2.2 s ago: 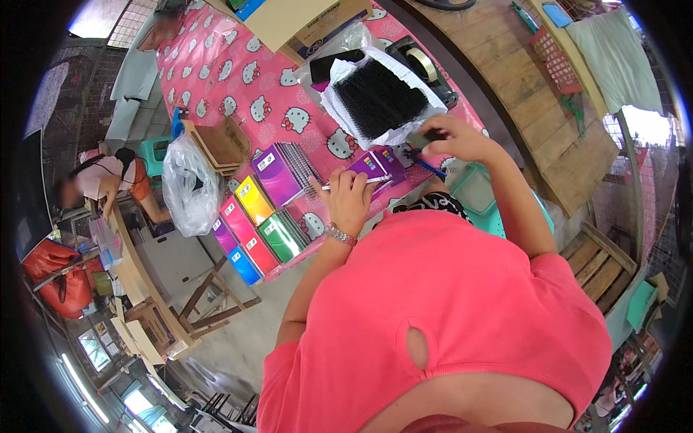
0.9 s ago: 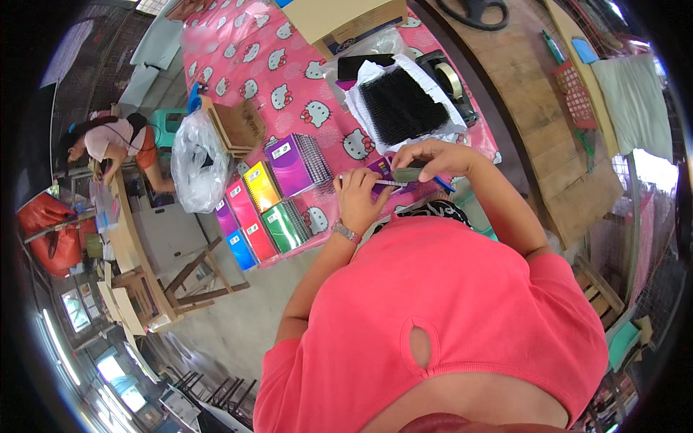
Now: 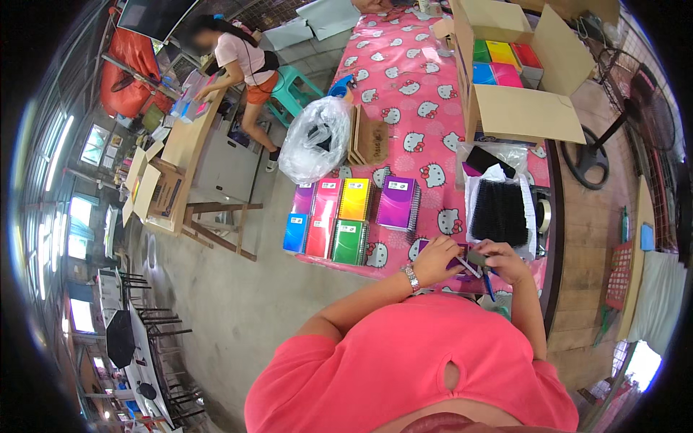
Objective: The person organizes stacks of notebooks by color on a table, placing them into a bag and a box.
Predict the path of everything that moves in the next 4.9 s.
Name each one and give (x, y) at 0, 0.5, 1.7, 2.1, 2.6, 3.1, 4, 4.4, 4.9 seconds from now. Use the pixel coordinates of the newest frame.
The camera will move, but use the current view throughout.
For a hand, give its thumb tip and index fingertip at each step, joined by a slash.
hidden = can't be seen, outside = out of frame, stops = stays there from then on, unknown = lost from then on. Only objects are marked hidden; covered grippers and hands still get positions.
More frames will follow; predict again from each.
purple spiral notebook: (453, 258) (449, 255) (457, 213) (196, 175) (397, 190) (426, 177) (405, 185) (418, 182) (174, 179)
dark green pad: (476, 259) (472, 253) (539, 286) (534, 282) stops
blue-handled pliers: (486, 281) (486, 281) (486, 281) (486, 281) (495, 277) (452, 230) (404, 236) (409, 246) (496, 232)
left hand: (460, 268)/(458, 253) (450, 259)/(452, 248) (420, 223)/(420, 216) (195, 202)/(204, 199) (357, 199)/(371, 203) (398, 185)/(399, 177) (383, 216)/(384, 201) (392, 210)/(392, 199) (168, 199)/(176, 197)
right hand: (486, 266)/(477, 255) (480, 261)/(471, 251) (511, 280)/(526, 269) (489, 284)/(500, 262) (495, 284)/(502, 265) (455, 240)/(462, 210) (414, 241)/(410, 214) (417, 235)/(407, 231) (497, 230)/(496, 212)

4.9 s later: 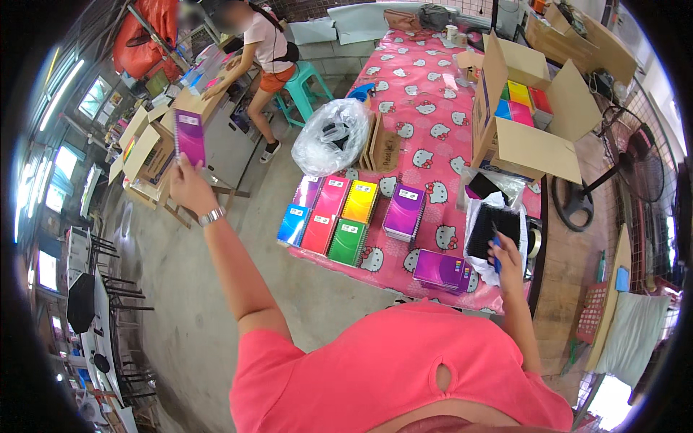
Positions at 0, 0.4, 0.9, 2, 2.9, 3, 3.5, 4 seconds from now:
purple spiral notebook: (189, 137) (349, 181) (457, 250) (418, 212) (401, 205) stops
blue-handled pliers: (497, 249) (482, 292) hidden (486, 293) stops
left hand: (178, 157)/(186, 157) (310, 187)/(320, 191) (439, 241)/(447, 232) (401, 210)/(404, 194) (397, 211)/(388, 191) (398, 210)/(389, 189) (440, 293)/(448, 285) (460, 268)/(464, 258)
right hand: (495, 249)/(495, 234) (479, 300)/(487, 286) (466, 261)/(473, 238) (488, 245)/(490, 235) (504, 224)/(505, 221) (509, 225)/(510, 220) (489, 261)/(490, 255) (467, 280)/(471, 264)

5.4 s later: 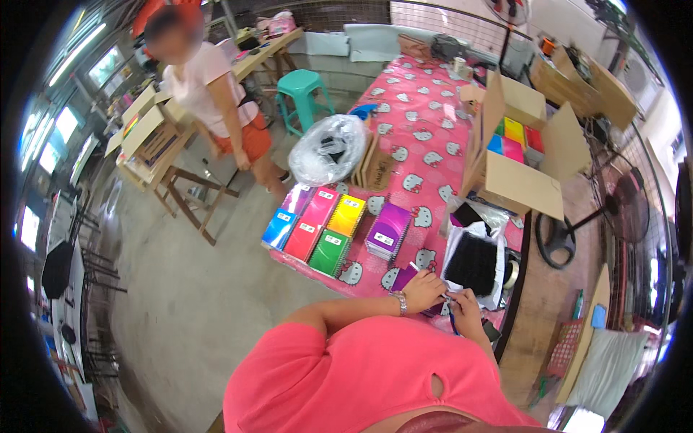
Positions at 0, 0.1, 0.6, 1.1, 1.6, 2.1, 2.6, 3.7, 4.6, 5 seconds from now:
purple spiral notebook: (420, 286) (415, 287) (415, 285) (419, 287) (426, 291) (425, 291) (426, 291) (426, 280) stops
dark green pad: (491, 331) (491, 331) (491, 331) (491, 331) (485, 327) (461, 303) (453, 298) (504, 301) (487, 329) (487, 329)
blue-handled pliers: (454, 323) (454, 323) (454, 323) (454, 323) (454, 323) (454, 323) (454, 323) (454, 323) (447, 304) (434, 289)
left hand: (442, 301)/(442, 292) (439, 301)/(437, 293) (437, 300)/(435, 293) (431, 299)/(437, 292) (425, 302)/(432, 293) (424, 303)/(430, 291) (426, 302)/(429, 289) (409, 277)/(411, 271) stops
right hand: (456, 302)/(452, 294) (451, 303)/(446, 294) (445, 301)/(444, 296) (445, 301)/(448, 294) (483, 328)/(492, 329) (447, 312)/(444, 298) (452, 309)/(446, 295) (494, 304)/(503, 301) (433, 320)/(440, 318) (413, 304)/(423, 292)

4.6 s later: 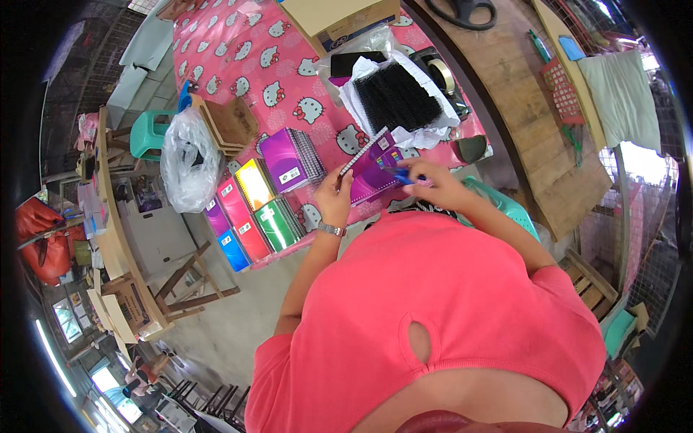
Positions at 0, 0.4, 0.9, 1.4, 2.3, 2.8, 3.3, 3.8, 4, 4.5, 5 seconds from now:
purple spiral notebook: (365, 152) (369, 155) (276, 160) stops
purple spiral notebook: (374, 180) (374, 180) (374, 180) (374, 180) (374, 173) (377, 171) (382, 169) stops
blue-handled pliers: (402, 175) (366, 183) (425, 158) (461, 152) stops
black spiral coil: hidden hidden hidden hidden hidden (411, 152) (417, 161) (418, 166) (415, 168) (416, 157) (402, 166)
left hand: (348, 174)/(344, 165) (346, 174)/(342, 164) (268, 183)/(259, 177) (279, 186)/(265, 183) (372, 181)/(373, 167) (374, 173)/(373, 164) (377, 179)/(376, 169) (383, 179)/(381, 170) (383, 179)/(382, 169) stops
right hand: (408, 194)/(414, 184) (375, 199)/(372, 178) (429, 171)/(428, 153) (373, 112)/(382, 102) (380, 103)/(381, 101) (405, 157)/(397, 151) (413, 166)/(408, 161) (420, 175)/(413, 166) (416, 177)/(408, 168) (418, 166)/(409, 156) (413, 174)/(405, 165)

